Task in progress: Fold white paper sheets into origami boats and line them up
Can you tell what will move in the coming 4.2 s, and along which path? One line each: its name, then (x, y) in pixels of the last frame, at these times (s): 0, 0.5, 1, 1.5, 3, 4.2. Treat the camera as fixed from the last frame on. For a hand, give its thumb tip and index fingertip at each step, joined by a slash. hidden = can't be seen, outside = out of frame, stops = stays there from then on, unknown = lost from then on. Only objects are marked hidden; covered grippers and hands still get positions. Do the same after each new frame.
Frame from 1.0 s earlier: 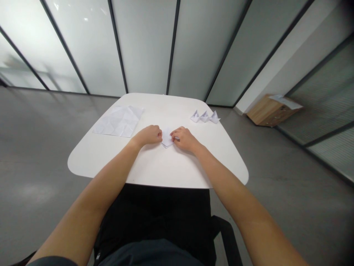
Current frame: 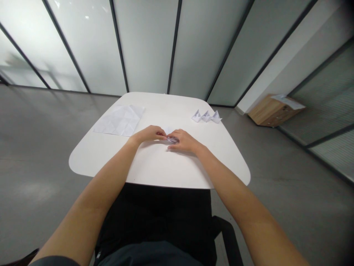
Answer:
folded white origami paper: (168, 137) (169, 135) (170, 133) (171, 126) (170, 135) (170, 135)
left hand: (165, 140)/(165, 139) (162, 140)/(165, 137) (161, 136)/(162, 135) (163, 128)/(161, 130) (157, 135)/(161, 133) (157, 134)/(164, 132)
right hand: (168, 147)/(166, 139) (175, 140)/(167, 138) (178, 135)/(176, 138) (179, 129)/(179, 130) (181, 136)/(177, 136) (181, 136)/(176, 135)

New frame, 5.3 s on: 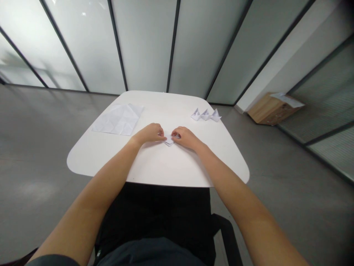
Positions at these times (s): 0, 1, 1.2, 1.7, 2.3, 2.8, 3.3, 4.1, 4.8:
folded white origami paper: (169, 138) (169, 138) (169, 138) (172, 134) (170, 126) (172, 128) (172, 129) (174, 129) (173, 132)
left hand: (165, 138)/(162, 138) (161, 139)/(165, 134) (161, 140)/(165, 134) (165, 135)/(169, 129) (166, 130)/(168, 123) (173, 136)/(173, 125) (172, 136)/(172, 123) (172, 134)/(173, 126) (169, 133)/(168, 132)
right hand: (173, 138)/(172, 137) (177, 137)/(174, 133) (175, 138)/(173, 133) (178, 132)/(176, 124) (172, 130)/(172, 121) (171, 130)/(169, 124) (173, 130)/(170, 125) (175, 130)/(173, 127) (180, 129)/(173, 131)

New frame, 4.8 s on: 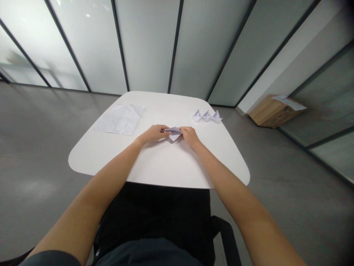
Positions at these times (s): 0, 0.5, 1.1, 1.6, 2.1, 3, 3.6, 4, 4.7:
left hand: (170, 133)/(169, 132) (166, 127)/(166, 132) (164, 132)/(165, 133) (166, 135)/(167, 133) (165, 133)/(167, 133) (163, 135)/(167, 135) (163, 139)/(165, 135) (163, 135)/(164, 134) (165, 131)/(165, 129)
right hand: (181, 130)/(174, 132) (179, 134)/(171, 131) (175, 134)/(170, 132) (174, 134)/(172, 133) (177, 135)/(172, 133) (175, 137)/(172, 132) (172, 142)/(171, 136) (175, 135)/(173, 137) (175, 133)/(174, 132)

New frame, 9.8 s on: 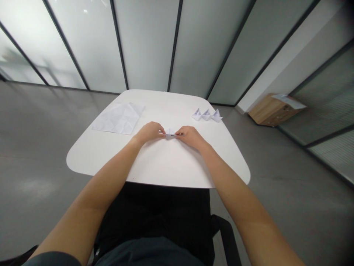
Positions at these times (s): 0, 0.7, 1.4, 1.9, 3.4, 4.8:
left hand: (164, 136)/(164, 135) (166, 134)/(164, 134) (165, 130)/(164, 129) (167, 130)/(168, 130) stops
right hand: (176, 136)/(174, 136) (175, 135)/(174, 133) (176, 131)/(174, 131) (175, 132)/(171, 131) (175, 132)/(174, 133) (175, 131)/(171, 129)

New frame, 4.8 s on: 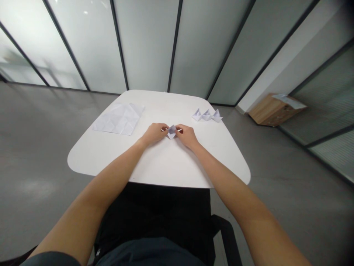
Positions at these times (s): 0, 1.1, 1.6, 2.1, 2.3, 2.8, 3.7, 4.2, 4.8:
left hand: (167, 130)/(170, 130) (171, 136)/(171, 136) (170, 137)/(169, 133) (171, 137)/(170, 129) (171, 138)/(170, 127) (171, 129)/(172, 125) (168, 125)/(169, 125) (161, 122)/(164, 122) (159, 125)/(161, 125)
right hand: (175, 131)/(171, 129) (175, 134)/(171, 134) (174, 135)/(172, 130) (173, 136)/(172, 132) (173, 137)/(172, 131) (173, 129)/(173, 127) (177, 126)/(177, 126) (180, 127)/(181, 128) (182, 130)/(183, 129)

